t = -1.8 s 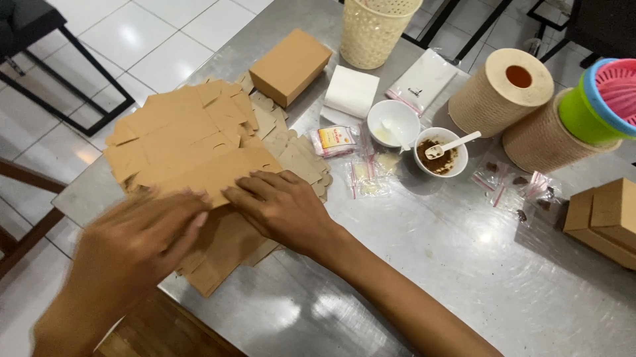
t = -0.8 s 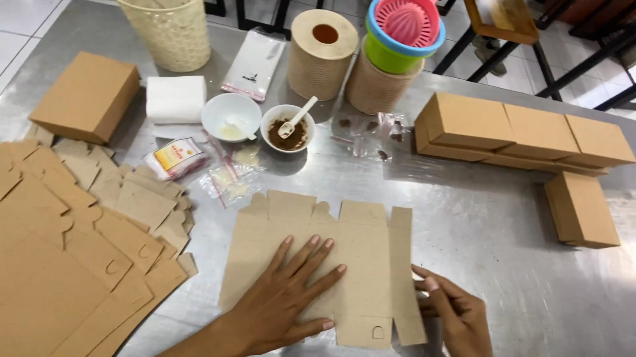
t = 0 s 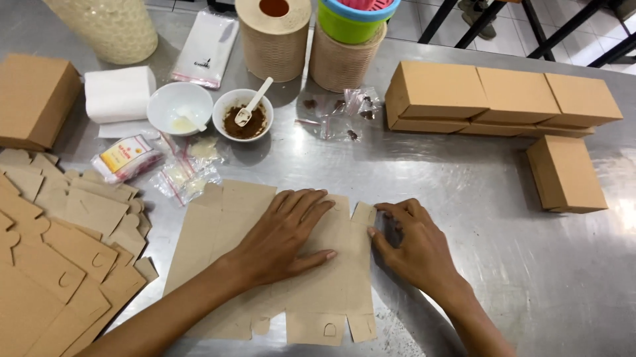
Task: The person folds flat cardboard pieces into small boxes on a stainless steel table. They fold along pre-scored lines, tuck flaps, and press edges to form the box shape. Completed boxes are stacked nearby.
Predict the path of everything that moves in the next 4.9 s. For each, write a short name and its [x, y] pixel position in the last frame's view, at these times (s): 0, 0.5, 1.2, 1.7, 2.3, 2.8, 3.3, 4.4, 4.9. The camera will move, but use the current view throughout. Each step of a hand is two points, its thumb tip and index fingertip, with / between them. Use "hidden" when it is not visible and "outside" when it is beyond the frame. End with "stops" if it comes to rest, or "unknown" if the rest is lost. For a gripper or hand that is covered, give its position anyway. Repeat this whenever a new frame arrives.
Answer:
flat die-cut cardboard box blank: [276, 263] [271, 255] [254, 253] [255, 257] stops
left hand: [331, 253]/[333, 205] [348, 254]/[341, 231] [331, 287]/[334, 240] [329, 287]/[330, 250] stops
right hand: [372, 233]/[377, 211] [373, 211]/[370, 201] [334, 249]/[333, 238] [341, 238]/[354, 236] [335, 316]/[349, 273] [341, 251]/[362, 239] [343, 233]/[360, 227] [332, 291]/[341, 198] [341, 238]/[340, 204]

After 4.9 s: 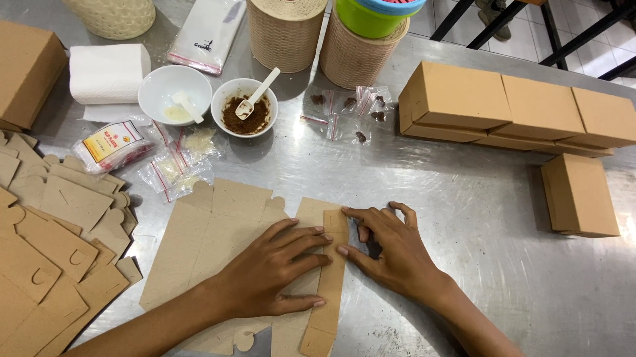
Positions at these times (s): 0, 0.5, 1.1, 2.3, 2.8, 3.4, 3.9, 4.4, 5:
flat die-cut cardboard box blank: [248, 267] [248, 267] [248, 266] [248, 267] [247, 270] [243, 275] [244, 280] [268, 258] [274, 254]
left hand: [325, 303]/[328, 264] [323, 303]/[328, 262] [324, 302]/[329, 261] [322, 302]/[329, 261] [310, 277]/[324, 262] [302, 282]/[324, 262] [283, 260]/[316, 230] outside [223, 256]/[237, 252]
right hand: [341, 250]/[342, 213] [341, 256]/[343, 213] [328, 327]/[345, 208] [344, 239]/[344, 215] [324, 297]/[344, 213] [324, 314]/[340, 227] [321, 252]/[344, 226] [365, 235]/[363, 214] [401, 325]/[393, 306]

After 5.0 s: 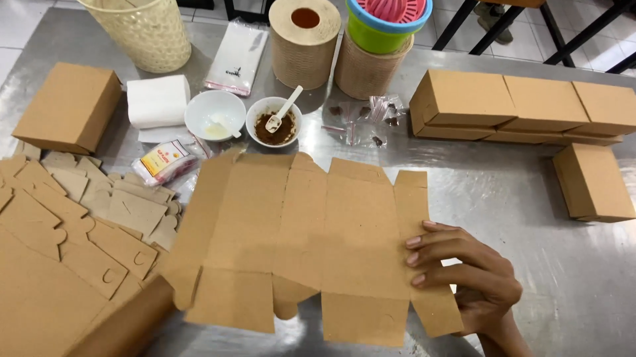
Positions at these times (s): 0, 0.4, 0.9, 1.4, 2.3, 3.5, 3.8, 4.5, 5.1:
flat die-cut cardboard box blank: [310, 243] [295, 272] [274, 264] stops
left hand: [264, 250]/[275, 247] [189, 204]/[192, 169] [345, 284]/[343, 222] [345, 296]/[348, 228] stops
right hand: [427, 291]/[418, 280] [387, 288]/[382, 302] [360, 277]/[345, 240] [350, 284]/[356, 208] [355, 238]/[358, 204] [348, 310]/[349, 194] [349, 270]/[350, 184] [354, 233]/[351, 185] [348, 303]/[350, 193]

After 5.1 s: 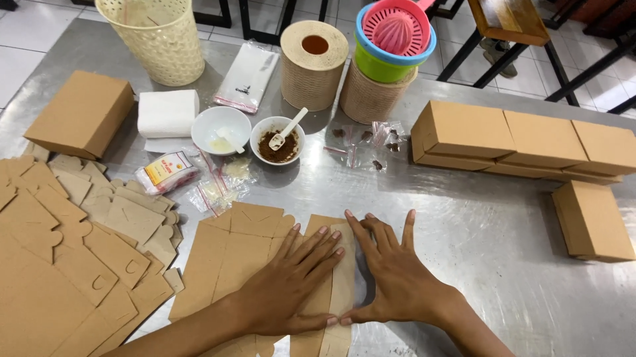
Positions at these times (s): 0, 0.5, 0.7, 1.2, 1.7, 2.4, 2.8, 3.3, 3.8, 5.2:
right hand: [340, 326]/[348, 213] [341, 284]/[353, 201] [346, 262]/[352, 202] [352, 256]/[354, 200] [344, 310]/[353, 204] [340, 312]/[347, 210] [344, 268]/[349, 204] [351, 247]/[350, 204] [341, 307]/[349, 207] [349, 270]/[334, 240]

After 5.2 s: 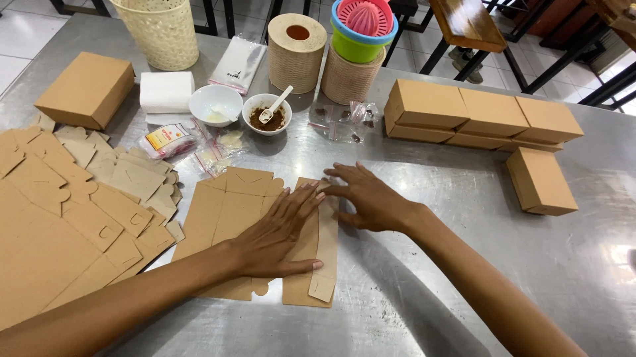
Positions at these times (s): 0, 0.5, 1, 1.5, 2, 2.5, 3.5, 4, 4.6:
flat die-cut cardboard box blank: [258, 235] [256, 234] [315, 231] [274, 195] [281, 227] [274, 221] [276, 217] stops
left hand: [322, 266]/[326, 196] [317, 251]/[305, 181] [240, 261]/[259, 200] [215, 202]/[222, 161] [236, 179]/[249, 156] [341, 288]/[358, 241] [343, 283]/[353, 254] stops
right hand: [335, 219]/[321, 195] [341, 230]/[333, 222] [388, 210]/[402, 188] [350, 236]/[352, 228] [370, 247]/[367, 239] [356, 265]/[354, 251] [358, 248]/[344, 181] [354, 248]/[342, 181] [346, 232]/[341, 181]

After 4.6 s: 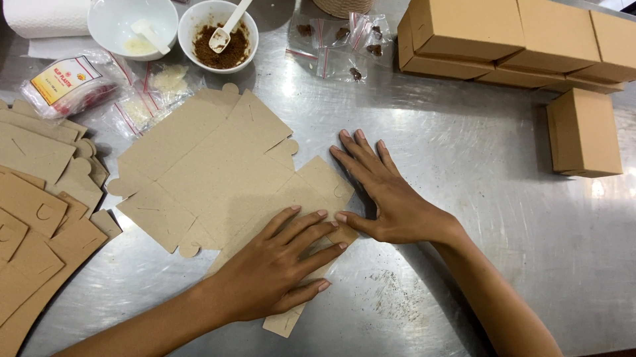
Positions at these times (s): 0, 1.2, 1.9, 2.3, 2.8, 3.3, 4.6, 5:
left hand: [329, 285]/[343, 248] [330, 284]/[344, 248] [328, 282]/[343, 247] [329, 284]/[343, 247] [327, 282]/[342, 244] [327, 282]/[342, 244] [270, 346]/[327, 248] [285, 294]/[319, 242]
right hand: [337, 217]/[331, 148] [338, 225]/[332, 149] [342, 233]/[331, 148] [349, 242]/[330, 150] [343, 221]/[328, 147] [341, 222]/[329, 148] [331, 220]/[326, 149] [351, 200]/[330, 157]

